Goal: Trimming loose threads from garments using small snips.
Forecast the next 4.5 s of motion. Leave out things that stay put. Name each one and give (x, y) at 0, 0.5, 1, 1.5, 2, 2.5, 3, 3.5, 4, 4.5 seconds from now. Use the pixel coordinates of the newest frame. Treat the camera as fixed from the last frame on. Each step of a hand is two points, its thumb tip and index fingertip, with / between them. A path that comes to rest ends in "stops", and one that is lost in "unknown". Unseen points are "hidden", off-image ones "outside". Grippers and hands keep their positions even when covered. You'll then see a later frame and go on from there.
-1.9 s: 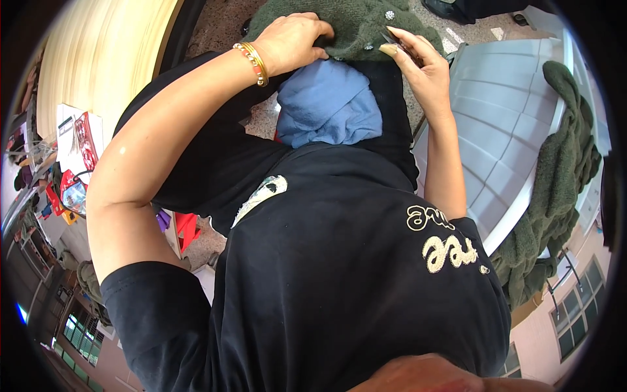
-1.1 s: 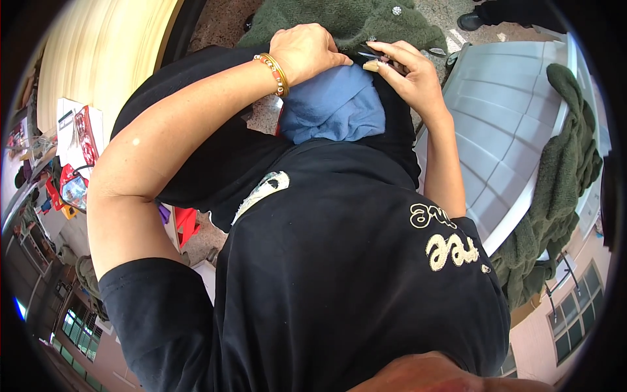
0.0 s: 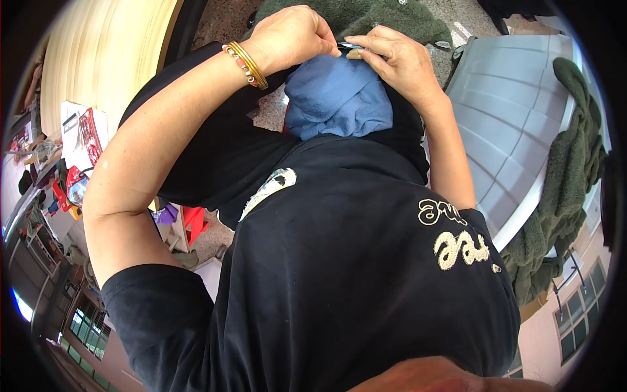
small black thread snips: (353, 47) (387, 24) (372, 27) (376, 17) (347, 31) (326, 36) (402, 52) hidden hidden hidden
green buttoned knit cardigan: (362, 17) (351, 8) (349, 4) (344, 8) (351, 2) outside (408, 10) (398, 9) hidden outside
left hand: (330, 47)/(327, 48) (321, 33)/(319, 25) (319, 37)/(326, 23) (310, 44)/(310, 28) (302, 31)/(303, 29) (306, 28)/(303, 26) (383, 10)/outside outside unknown
right hand: (364, 54)/(351, 38) (379, 30)/(373, 10) (366, 32)/(359, 13) (367, 19)/(362, 1) (349, 37)/(337, 18) (330, 39)/(321, 25) (398, 61)/(393, 42) (456, 72)/(456, 58) (451, 65)/(451, 52) (472, 48)/(474, 32)

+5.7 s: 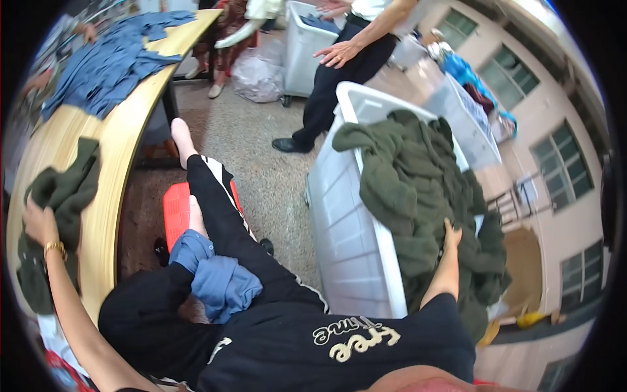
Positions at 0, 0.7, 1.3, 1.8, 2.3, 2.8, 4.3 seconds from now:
green buttoned knit cardigan: (54, 211) (41, 257) stops
green buttoned knit cardigan: (431, 220) (446, 205) (398, 189) (303, 161) (244, 188) (242, 203) (212, 231)
left hand: (38, 211)/(27, 197) (62, 177)/(52, 151) (291, 185)/(272, 128) (156, 77)/(167, 72) (75, 117)/(81, 114) (74, 139)/(80, 137) (173, 219)/(173, 223)
right hand: (444, 218)/(454, 222) (488, 189)/(482, 200) unknown

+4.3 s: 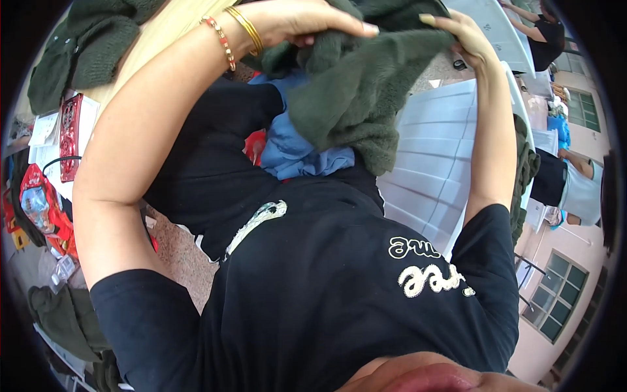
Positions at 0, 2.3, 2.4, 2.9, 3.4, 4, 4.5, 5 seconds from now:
small black thread snips: hidden (382, 117) (382, 119) (382, 121) (385, 134) (381, 144) (388, 140) (365, 141)
green buttoned knit cardigan: (362, 83) (356, 100) (355, 102) (354, 101) (370, 114) (372, 116) stops
left hand: (366, 41)/(348, 44) (310, 93)/(312, 89) (298, 91)/(296, 89) (294, 88)/(293, 87) (352, 123)/(358, 117) (355, 124)/(356, 120) (353, 140)/(353, 138) (357, 125)/(354, 123)
right hand: (430, 22)/(427, 21) (373, 119)/(373, 108) (376, 121)/(375, 112) (374, 123)/(376, 114) (382, 136)/(381, 126) (373, 147)/(377, 135) (384, 143)/(386, 133) (368, 152)/(369, 138)

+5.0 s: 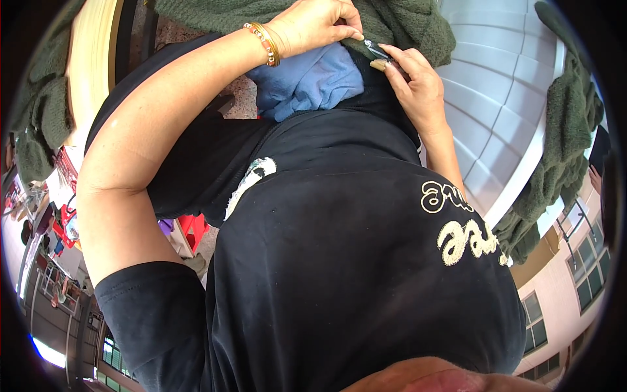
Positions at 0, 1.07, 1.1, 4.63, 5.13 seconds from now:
small black thread snips: (379, 53) (393, 45) (393, 44) (550, 173) hidden
green buttoned knit cardigan: (382, 20) (364, 13) (364, 12) hidden hidden
left hand: (357, 36)/(353, 34) (327, 7)/(311, 14) (317, 13)/(302, 16) unknown
right hand: (387, 67)/(384, 48) (396, 52)/(393, 35) (398, 52)/(394, 33) (554, 157)/(547, 167) unknown

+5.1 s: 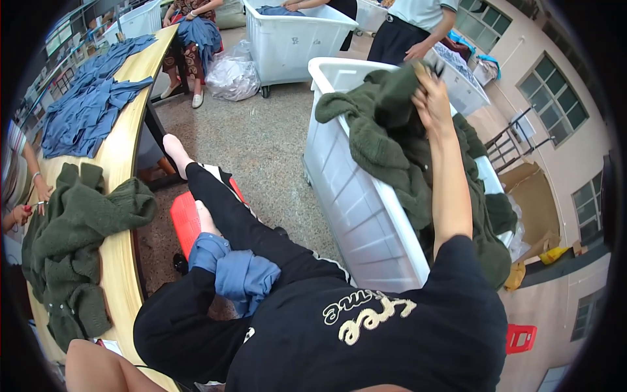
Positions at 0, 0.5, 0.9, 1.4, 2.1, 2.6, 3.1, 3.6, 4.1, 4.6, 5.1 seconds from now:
small black thread snips: (436, 71) (232, 37) (91, 120) (177, 259) hidden hidden hidden hidden (215, 192) (214, 201) (212, 210)
green buttoned knit cardigan: (402, 108) (332, 97) (248, 115) (259, 184) (242, 188) (195, 220) (243, 197) (265, 183) (271, 176) (277, 173) (273, 178)
right hand: (418, 72)/(418, 72) (194, 58)/(210, 73) (71, 174)/(90, 169) (183, 285)/(196, 272) (166, 211)/(163, 220) (112, 266)/(116, 270) (152, 242)/(158, 238) (211, 201)/(205, 210) (215, 196)/(206, 203) (213, 208)/(217, 209) (208, 218)/(210, 219)

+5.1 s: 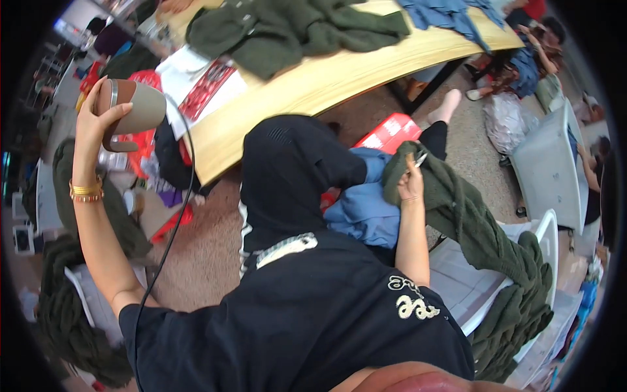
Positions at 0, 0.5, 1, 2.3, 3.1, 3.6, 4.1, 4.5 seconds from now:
small black thread snips: (420, 161) (406, 174) hidden (420, 175) (408, 187) (472, 216) (484, 253) (501, 281)
green buttoned knit cardigan: (465, 216) (474, 235) (468, 226) (459, 210) (460, 208) (450, 204) (462, 216) (491, 247)
beige travel mug with brown lid: (129, 108) (424, 35) (401, 47) (139, 216) (178, 212) (178, 212) (178, 212) hidden
left hand: (130, 102)/(116, 77) (362, 41)/outside (363, 77)/outside (149, 195)/(126, 203) (149, 195)/(122, 197) (247, 228)/(236, 241) (167, 110)/(199, 129) (480, 240)/(489, 241)
right hand: (411, 158)/(411, 160) (401, 168)/(389, 167) (400, 180)/(394, 179) (411, 179)/(405, 173) (396, 186)/(395, 176) (463, 212)/(475, 203) (478, 248)/(488, 244) (497, 273)/(505, 269)

